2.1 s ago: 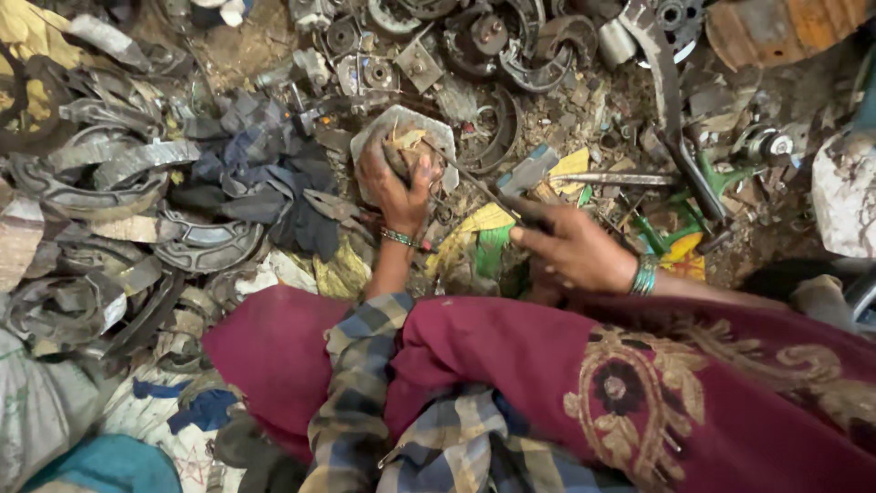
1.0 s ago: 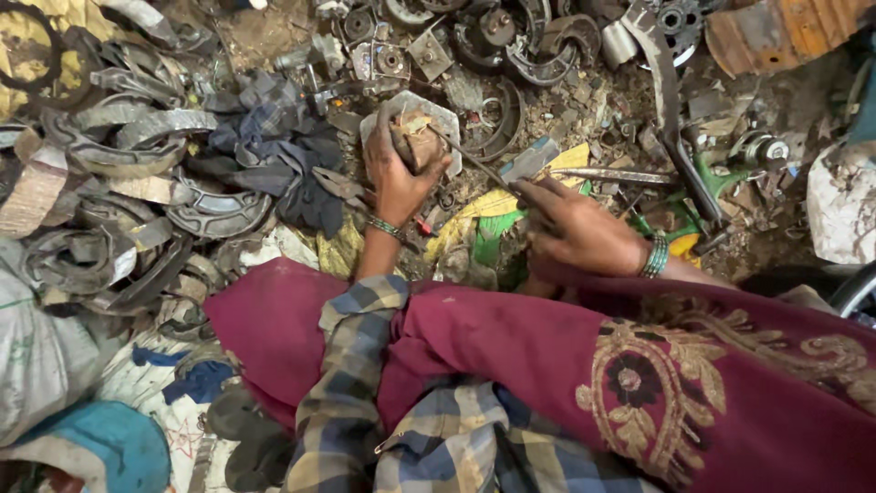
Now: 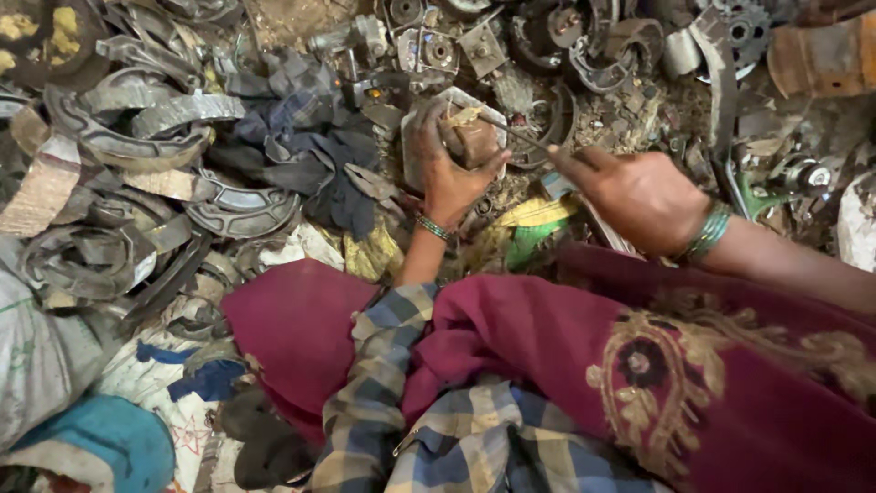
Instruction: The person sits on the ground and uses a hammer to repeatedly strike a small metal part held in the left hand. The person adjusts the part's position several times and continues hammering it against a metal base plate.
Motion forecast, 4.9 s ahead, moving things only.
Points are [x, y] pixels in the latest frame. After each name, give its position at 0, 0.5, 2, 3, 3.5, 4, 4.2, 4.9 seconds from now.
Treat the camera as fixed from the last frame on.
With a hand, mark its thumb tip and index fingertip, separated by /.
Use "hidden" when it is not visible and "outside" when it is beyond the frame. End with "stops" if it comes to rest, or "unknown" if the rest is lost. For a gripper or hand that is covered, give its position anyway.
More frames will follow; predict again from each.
small motor stator with copper windings: [468, 137] [464, 141] [459, 151] [456, 146] [493, 208] [500, 195] [512, 208] [542, 239]
long screwdriver with dark handle: [534, 142] [532, 163] [537, 164] [542, 197] [697, 116] [677, 138] [668, 147] [668, 147]
left hand: [506, 153]/[444, 102] [507, 168]/[422, 107] [483, 164]/[429, 112] [476, 176]/[437, 112] [491, 232]/[485, 175] [505, 219]/[485, 146] [526, 232]/[489, 140] [531, 267]/[551, 199]
right hand: [590, 186]/[558, 145] [555, 207]/[543, 161] [554, 203]/[561, 178] [566, 263]/[559, 234] [686, 161]/[701, 153] [629, 188]/[637, 148] [551, 235]/[547, 179] [556, 174]/[548, 185]

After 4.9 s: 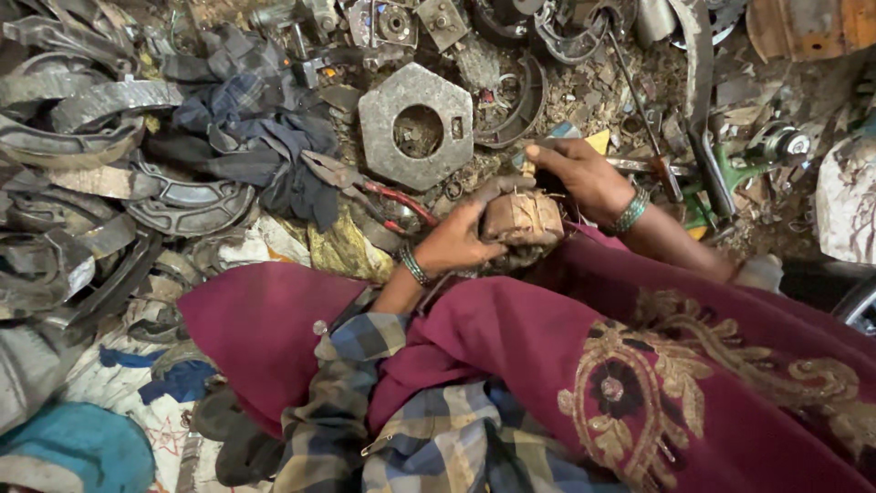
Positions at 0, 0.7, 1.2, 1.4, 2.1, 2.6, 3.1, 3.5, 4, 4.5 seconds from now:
small motor stator with copper windings: [521, 219] [513, 181] [496, 187] [496, 186] [488, 177] [471, 167] [454, 159] [462, 156] [455, 173] [456, 182]
left hand: [510, 248]/[528, 178] [512, 232]/[486, 120] [523, 227]/[486, 142] [521, 227]/[484, 145] [518, 213]/[477, 140] [499, 205]/[464, 130] [478, 204]/[445, 113] [473, 201]/[442, 111] [440, 212]/[442, 119] [438, 212]/[459, 143]
right hand: [534, 151]/[526, 162] [562, 154]/[557, 160] [545, 169]/[550, 162] [540, 161]/[544, 158] [507, 209]/[515, 172] [525, 141]/[498, 139] [495, 127]/[496, 129] [502, 144]/[500, 121] [500, 221]/[484, 212] [497, 215]/[496, 202]

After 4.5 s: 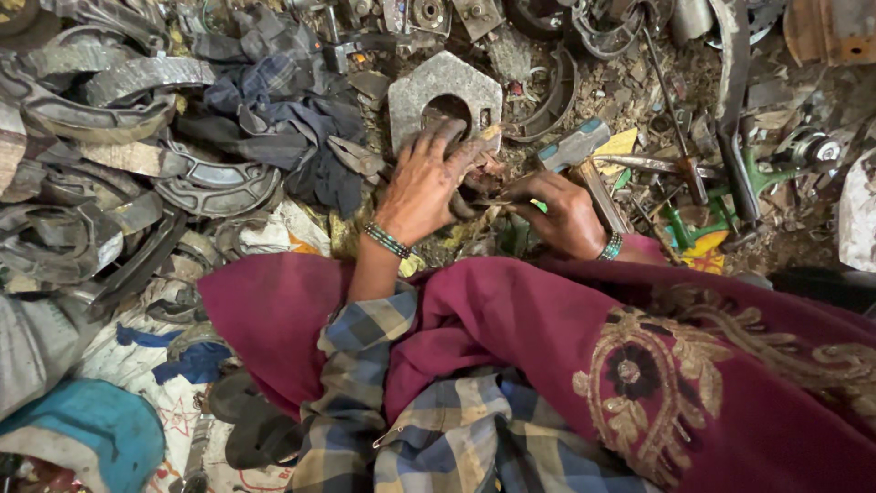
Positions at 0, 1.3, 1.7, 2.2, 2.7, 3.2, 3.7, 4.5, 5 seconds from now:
small motor stator with copper windings: [474, 175] [493, 173] [480, 135] [483, 143] [470, 156] [475, 149] [475, 139] [458, 106] [460, 98]
blue-headed hammer with wooden handle: [584, 166] [584, 166] [584, 166] [584, 166] [584, 166] [584, 166] [584, 166] [587, 177] [638, 98]
left hand: [453, 205]/[479, 136] [477, 191]/[477, 128] [451, 159]/[484, 117] [483, 181]/[474, 114] [456, 190]/[465, 125] [450, 163]/[450, 99] [498, 183]/[456, 91] [487, 137]/[432, 64] [494, 127]/[427, 57]
right hand: [512, 211]/[512, 197] [531, 239]/[504, 211] [537, 225]/[519, 206] [533, 217]/[516, 197] [514, 194]/[530, 130] [542, 129]/[529, 132] [568, 138]/[576, 109] [582, 176]/[577, 182] [576, 128]/[594, 98]

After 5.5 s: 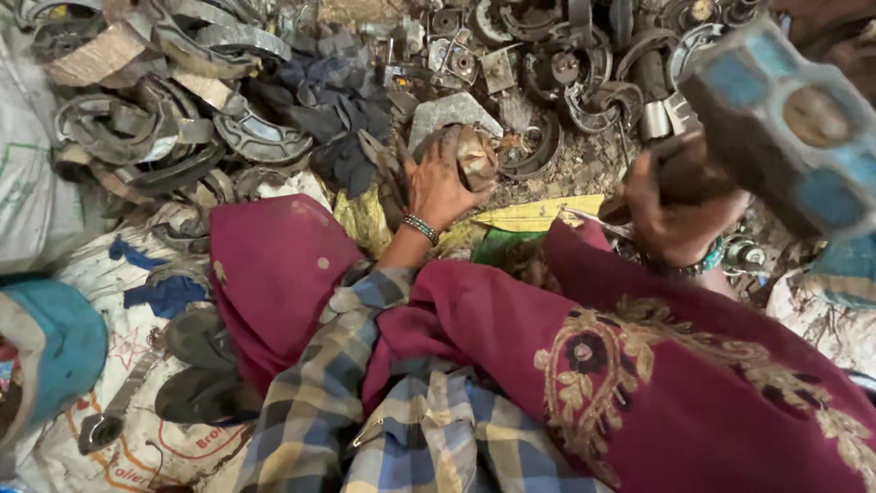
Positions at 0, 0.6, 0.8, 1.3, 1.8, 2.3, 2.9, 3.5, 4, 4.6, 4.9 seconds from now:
small motor stator with copper windings: [472, 159] [470, 159] [467, 154] [464, 164] [463, 167] [459, 170] [456, 177] [415, 156] [444, 153] [479, 150] [463, 158]
blue-headed hammer with wooden handle: [746, 148] [785, 142] [532, 159] [650, 145] [752, 139] [643, 131] [534, 186] [532, 189] [542, 191] stops
left hand: [492, 191]/[456, 125] [487, 194]/[453, 127] [490, 184]/[449, 117] [486, 194]/[444, 127] [487, 198]/[444, 137] [477, 200]/[441, 138] [474, 203]/[434, 141] [434, 164]/[406, 141] [412, 137]/[421, 139] [502, 181]/[462, 117] [471, 196]/[454, 160]
right hand: [626, 175]/[651, 159] [632, 188]/[623, 163] [539, 207]/[557, 164] [574, 210]/[591, 171] [622, 170]/[650, 143] [590, 181]/[611, 156] [529, 234]/[552, 200] [519, 237]/[542, 201] [539, 243]/[565, 208] [548, 241]/[571, 210] [546, 243]/[572, 210]

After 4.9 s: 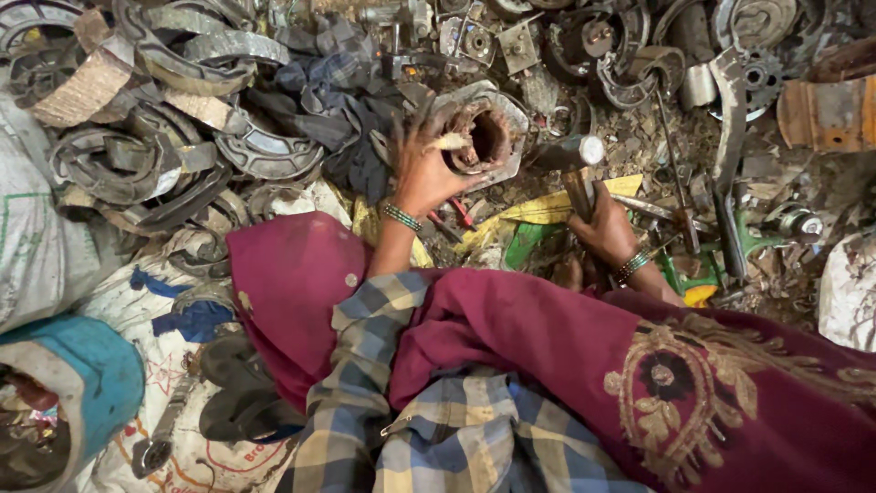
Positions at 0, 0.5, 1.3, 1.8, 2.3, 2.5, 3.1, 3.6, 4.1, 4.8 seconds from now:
small motor stator with copper windings: [476, 138] [481, 128] [511, 128] [519, 120] [523, 117] [527, 117] [521, 119] [529, 126] [520, 134] [502, 139]
blue-headed hammer with wooden handle: [575, 171] [579, 159] [587, 144] [858, 167] outside [740, 128] [722, 123] [872, 126] [860, 62] [870, 131]
left hand: [488, 178]/[467, 142] [501, 167]/[470, 108] [534, 162]/[483, 97] [545, 154]/[487, 91] [551, 145]/[494, 84] [551, 147]/[495, 88] [547, 146]/[492, 94] [554, 164]/[508, 94] [542, 166]/[501, 99] [522, 173]/[477, 112]
right hand: [569, 217]/[594, 180] [574, 204]/[595, 167] [579, 190]/[602, 150] [735, 199]/[720, 147] [703, 172]/[702, 221] [635, 188]/[635, 175] [620, 157]/[626, 127] [821, 160]/[848, 84] [755, 128]/[748, 103] [842, 142]/[821, 107]

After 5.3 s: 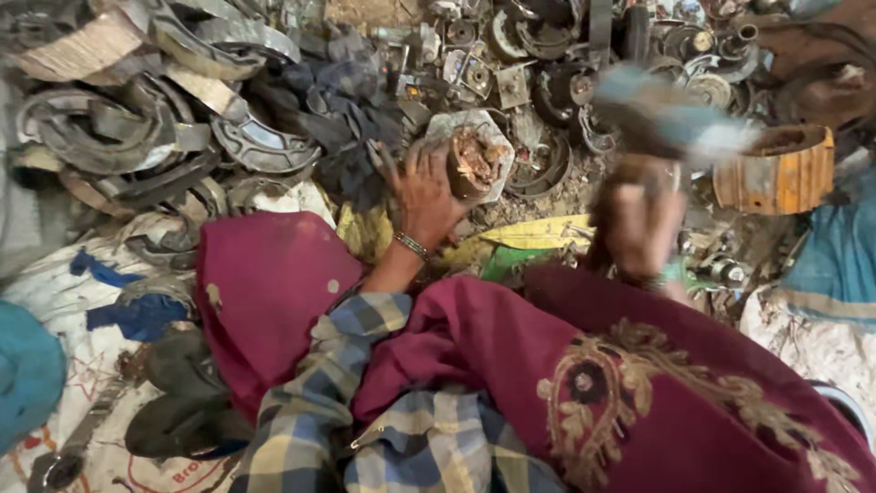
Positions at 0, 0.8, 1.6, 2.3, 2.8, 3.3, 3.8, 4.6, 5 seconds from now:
small motor stator with copper windings: [471, 163] [480, 160] [489, 161] [471, 162] [469, 158] [483, 173] [465, 154] [440, 140] [473, 148]
blue-headed hammer with wooden handle: [662, 140] [800, 186] [599, 145] [533, 163] [619, 193] [534, 184] [695, 188] [606, 228] [605, 227]
left hand: [488, 193]/[448, 138] [499, 197]/[456, 137] [502, 192]/[468, 130] [486, 197]/[454, 137] [480, 192]/[443, 129] [501, 206]/[470, 134] [492, 177]/[449, 120] [406, 143]/[428, 129] [501, 171]/[461, 133]
right hand: [628, 188]/[626, 166] [857, 196]/[792, 180] [570, 175]/[578, 162] [553, 184]/[564, 180] [607, 228]/[604, 220] [555, 230]/[558, 221] [661, 220]/[655, 208] [555, 266]/[561, 267] [547, 275]/[554, 273]

